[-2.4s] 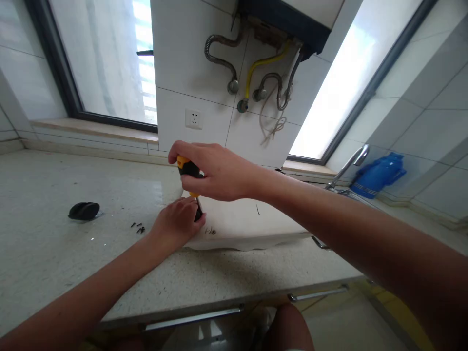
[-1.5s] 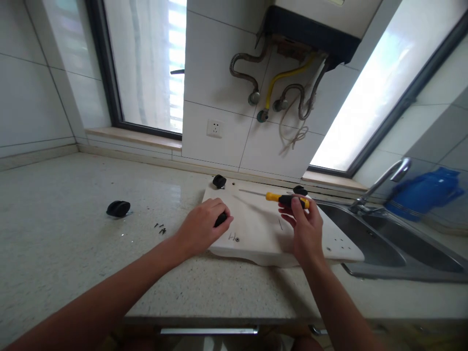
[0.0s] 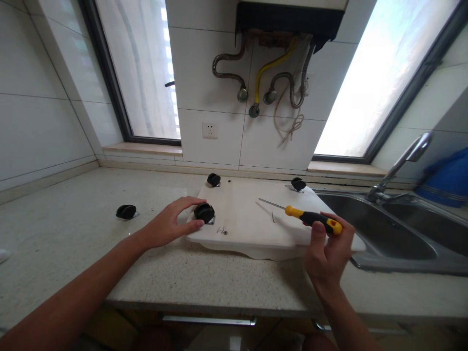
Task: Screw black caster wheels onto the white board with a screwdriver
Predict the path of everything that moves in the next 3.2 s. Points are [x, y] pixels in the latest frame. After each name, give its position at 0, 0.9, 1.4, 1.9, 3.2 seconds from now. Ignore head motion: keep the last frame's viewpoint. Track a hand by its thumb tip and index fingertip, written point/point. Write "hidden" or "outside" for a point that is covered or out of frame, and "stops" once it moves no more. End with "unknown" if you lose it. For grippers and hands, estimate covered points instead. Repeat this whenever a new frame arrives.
yellow and black screwdriver: [307, 217] [332, 202] [301, 205] [254, 210] [243, 190]
white board: [265, 216] [257, 227] [247, 225] stops
black caster wheel: [205, 213] [239, 241] [243, 243] [243, 245] [242, 228]
left hand: [200, 219]/[204, 202] [233, 246]/[246, 230] [230, 259]/[251, 241] [230, 248]/[247, 244] [233, 235]/[247, 230]
right hand: [316, 221]/[323, 213] [365, 187]/[344, 184] unknown

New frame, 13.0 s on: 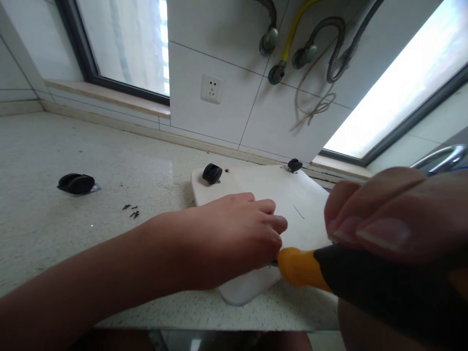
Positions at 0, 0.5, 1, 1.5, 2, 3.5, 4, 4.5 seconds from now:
black caster wheel: hidden [255, 238] [255, 238] [255, 238] [255, 238] [259, 253] [259, 248] [258, 241]
small dark screw: hidden hidden [243, 255] [233, 252] [108, 208] hidden hidden hidden

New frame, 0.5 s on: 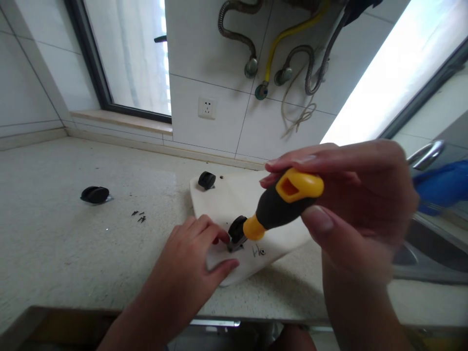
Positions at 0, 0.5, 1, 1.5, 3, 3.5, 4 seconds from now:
yellow and black screwdriver: [276, 207] [317, 214] [370, 195] [350, 173] hidden hidden [233, 169]
black caster wheel: [238, 230] [238, 230] [238, 230] [238, 230] [241, 240] [241, 236] [238, 230]
small dark screw: hidden [231, 247] [221, 242] [120, 214] hidden hidden hidden
left hand: [229, 252]/[226, 244] [228, 248]/[225, 254] [218, 246]/[213, 249] [122, 210]/[119, 216] [261, 241]/[265, 240] [267, 227]/[265, 235] [263, 216]/[272, 238]

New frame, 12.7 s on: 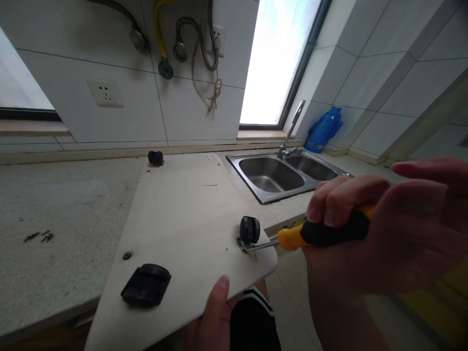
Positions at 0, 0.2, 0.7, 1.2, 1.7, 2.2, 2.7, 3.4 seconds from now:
yellow and black screwdriver: [316, 232] [310, 230] [298, 227] [285, 227] [249, 201] [266, 214] [279, 210] [219, 177]
white board: [186, 229] [186, 230] [186, 232] [186, 231] [187, 232] [184, 235] [182, 235] [163, 211]
left hand: [225, 269]/[205, 248] [224, 270]/[205, 249] [224, 272]/[203, 251] [227, 270]/[202, 250] [222, 273]/[203, 256] [224, 270]/[204, 249] [226, 268]/[205, 244] [194, 238]/[182, 223]
right hand: [393, 174]/[421, 177] [384, 177]/[403, 180] [371, 167]/[387, 167] [328, 146]/[331, 156] [258, 196]/[242, 182] [289, 216]/[256, 185] [289, 227]/[257, 187] [201, 153]/[212, 160]

